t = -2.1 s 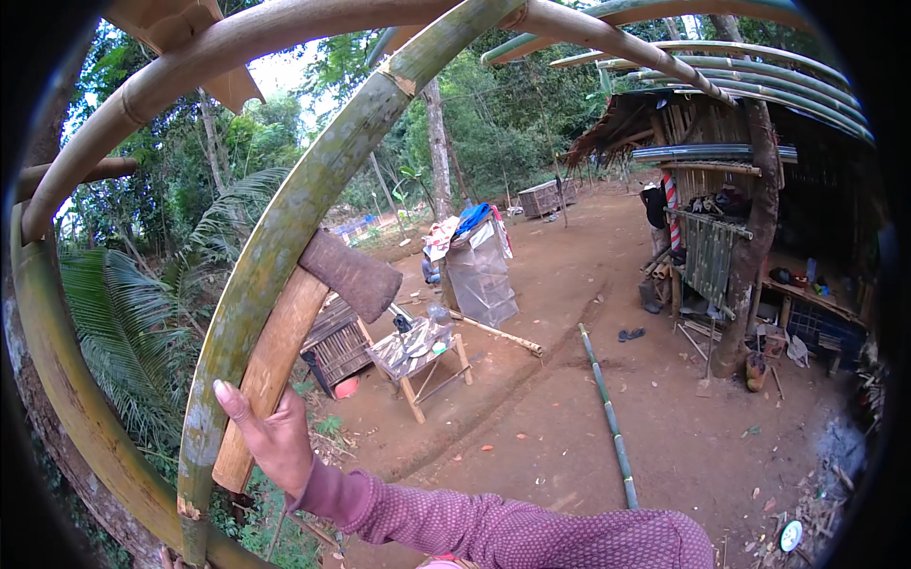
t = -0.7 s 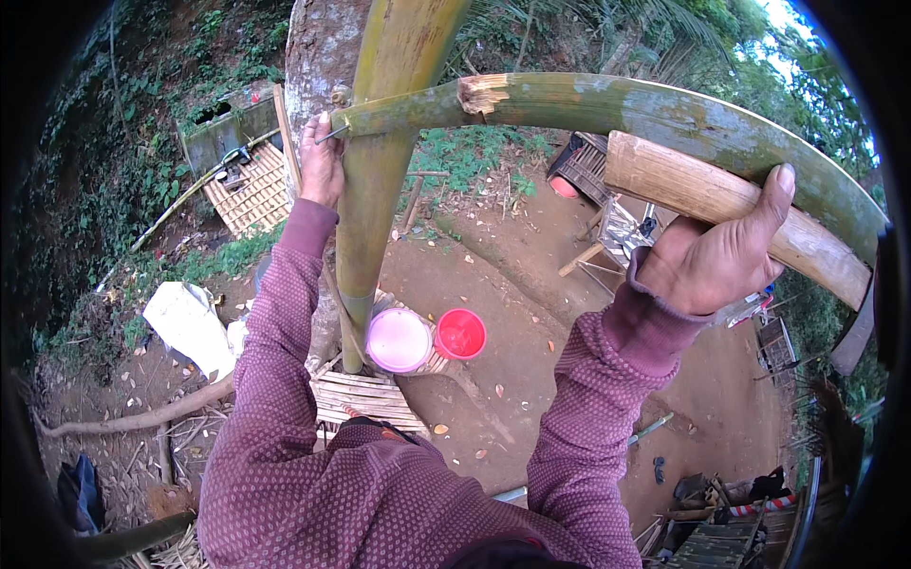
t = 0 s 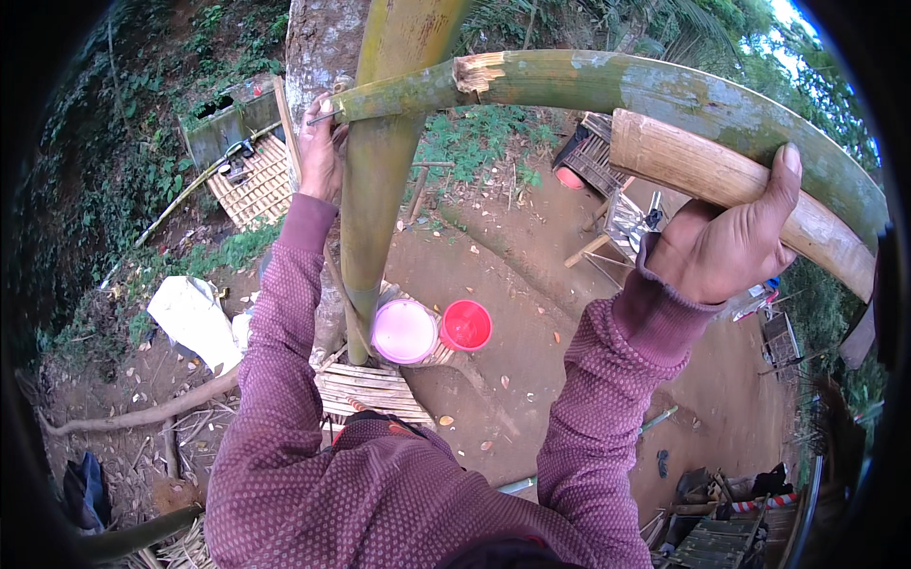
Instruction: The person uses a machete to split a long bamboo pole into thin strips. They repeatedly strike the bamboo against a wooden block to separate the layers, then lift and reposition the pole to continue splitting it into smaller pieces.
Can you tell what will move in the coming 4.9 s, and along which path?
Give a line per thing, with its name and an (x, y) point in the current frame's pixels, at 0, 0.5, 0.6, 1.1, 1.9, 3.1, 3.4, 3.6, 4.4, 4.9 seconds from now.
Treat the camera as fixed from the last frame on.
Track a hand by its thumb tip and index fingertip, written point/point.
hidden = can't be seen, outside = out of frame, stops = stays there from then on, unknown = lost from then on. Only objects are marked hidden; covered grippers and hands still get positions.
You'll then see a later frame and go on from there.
hatchet with wooden handle: (783, 209) (810, 217) (807, 212) (798, 206) (787, 184) (793, 183) (784, 175) (783, 249) hidden hidden
long green split bamboo strip: (733, 114) (729, 81) (734, 78) (813, 140) (813, 130) (827, 136) (818, 128) (804, 115) (790, 107) (801, 122)
left hand: (329, 106)/(330, 96) (472, 105)/(458, 27) (492, 96)/(499, 22) (479, 77)/(485, 20) (492, 81)/(485, 18) (507, 81)/(494, 18) (500, 82)/(484, 16) (516, 85)/(498, 19) (498, 77)/(489, 18) (524, 90)/(509, 21)
right hand: (800, 160)/(796, 152) (784, 146)/(783, 147) (772, 142)/(769, 144) (753, 138)/(746, 121) (737, 124)/(736, 111) (759, 134)/(748, 121) (749, 126)/(739, 114) (752, 223)/(753, 207) unknown

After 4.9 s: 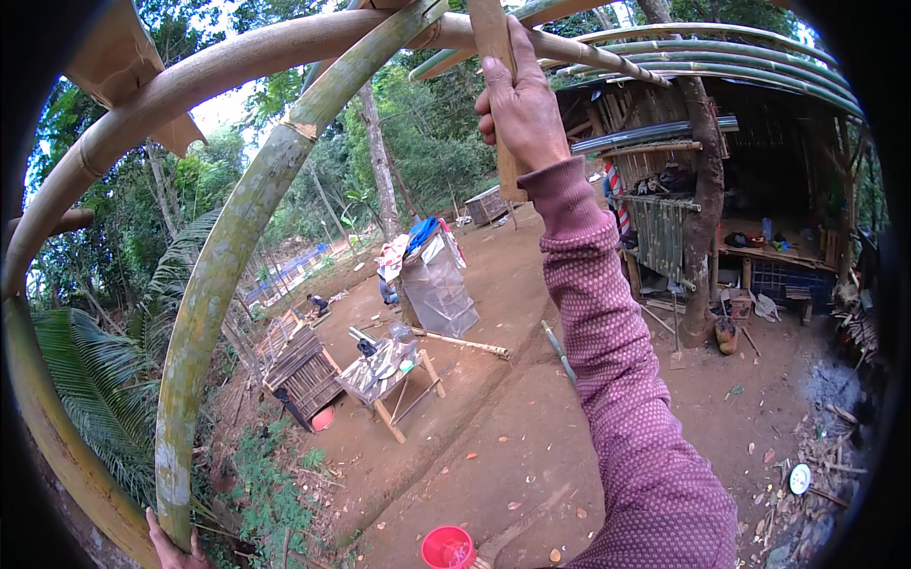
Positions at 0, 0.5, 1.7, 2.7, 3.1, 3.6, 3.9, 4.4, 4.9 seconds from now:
hatchet with wooden handle: (492, 50) (523, 34) (489, 92) (548, 48) (530, 46) (384, 69) (384, 74) (381, 80) (496, 104)
long green split bamboo strip: (211, 284) (210, 282) (207, 282) (205, 286) (208, 287) (204, 288) (206, 287) (213, 271) (215, 264)
left hand: (187, 528)/(145, 510) (182, 531)/(144, 512) (180, 530)/(144, 510) (176, 530)/(142, 510) (177, 527)/(143, 508) (172, 528)/(138, 508) (176, 528)/(141, 510) (193, 413)/(140, 366) (195, 403)/(139, 361)
right hand: (489, 59)/(514, 24) (527, 29)/(550, 6) (496, 76)/(505, 48) (553, 29)/(559, 3) (520, 60)/(531, 42) (325, 98)/(342, 94) (322, 100)/(342, 88) (320, 97)/(338, 91) (492, 119)/(493, 108)

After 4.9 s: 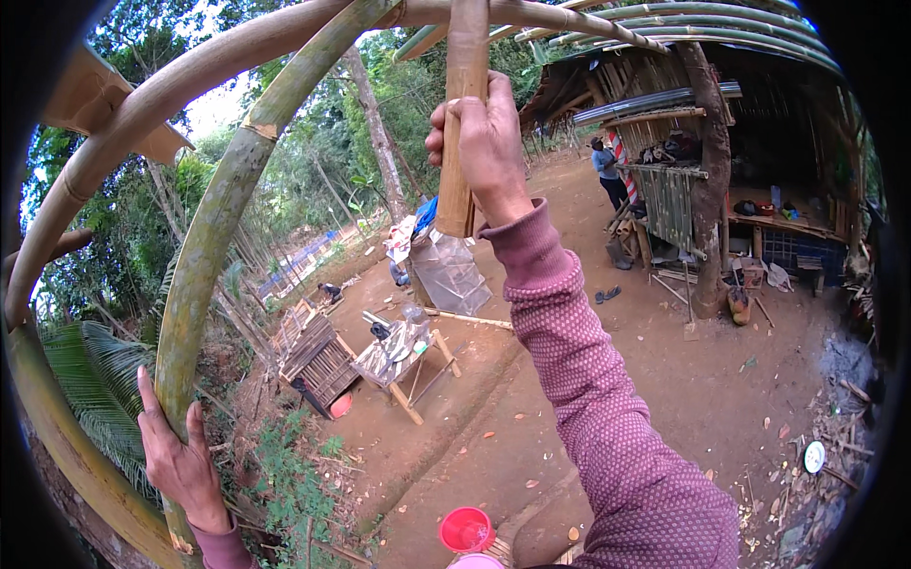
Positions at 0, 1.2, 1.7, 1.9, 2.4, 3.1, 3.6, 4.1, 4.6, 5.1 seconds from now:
hatchet with wooden handle: (467, 71) (525, 17) (519, 13) (548, 3) (461, 22) outside (650, 1) (531, 6) (442, 53) (447, 43)
right hand: (463, 87)/(466, 76) (526, 13)/outside (521, 8)/outside (507, 7)/outside (489, 19)/outside outside outside (484, 22)/outside (458, 41)/outside (441, 54)/(471, 9)

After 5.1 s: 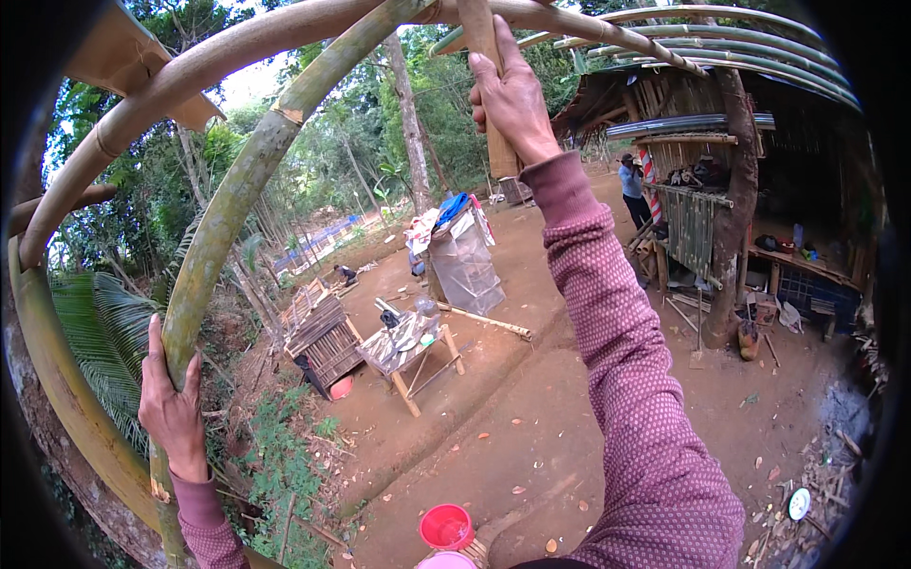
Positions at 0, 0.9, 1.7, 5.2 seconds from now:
hatchet with wooden handle: (481, 43) (483, 45) (521, 18) (336, 443)
right hand: (474, 53)/(507, 12) (487, 28)/outside (487, 24)/outside (330, 475)/(329, 450)

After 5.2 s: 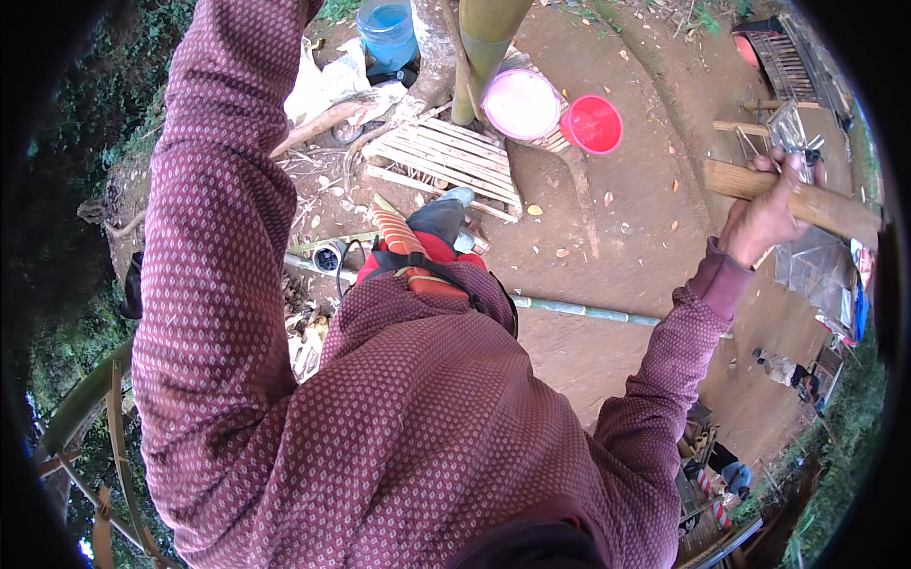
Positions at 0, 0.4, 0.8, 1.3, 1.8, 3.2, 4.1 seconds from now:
hatchet with wooden handle: (826, 209) (766, 55) hidden hidden hidden hidden (651, 75)
right hand: (787, 155)/(811, 167) (703, 33)/(715, 29) unknown

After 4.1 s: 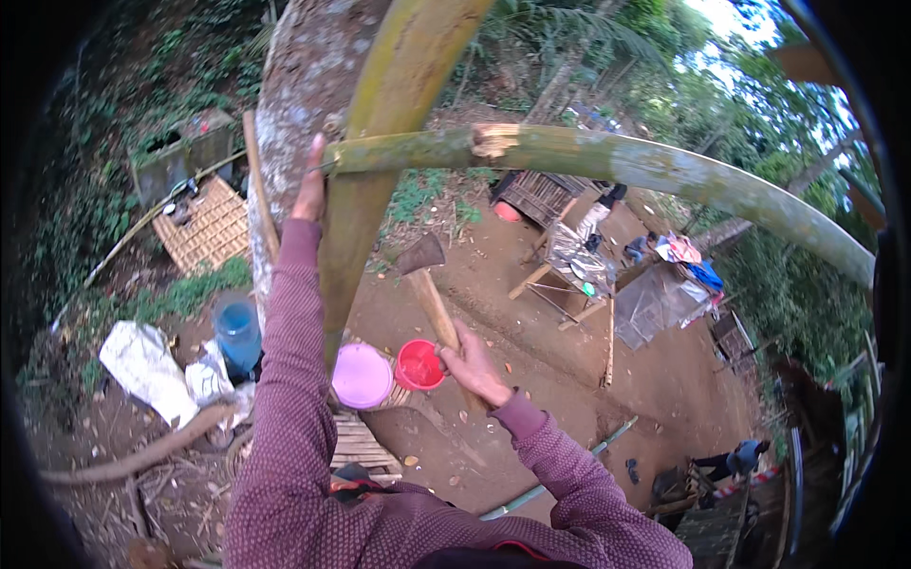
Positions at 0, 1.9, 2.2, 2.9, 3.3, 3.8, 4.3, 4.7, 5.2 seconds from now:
hatchet with wooden handle: (437, 313) (298, 215) (274, 256) (303, 222) (398, 119) (312, 158) (286, 193) (271, 196) (195, 221)
long green split bamboo strip: (669, 168) hidden hidden (621, 182) (614, 173) (613, 202) stops
right hand: (443, 349)/(443, 321) (377, 227)/(291, 207) (363, 250)/(258, 247) (385, 236)/(293, 216) (414, 186)/(401, 88) (392, 185)/(303, 149) (364, 194)/(278, 191) (358, 178)/(258, 193) (304, 219)/(201, 238)

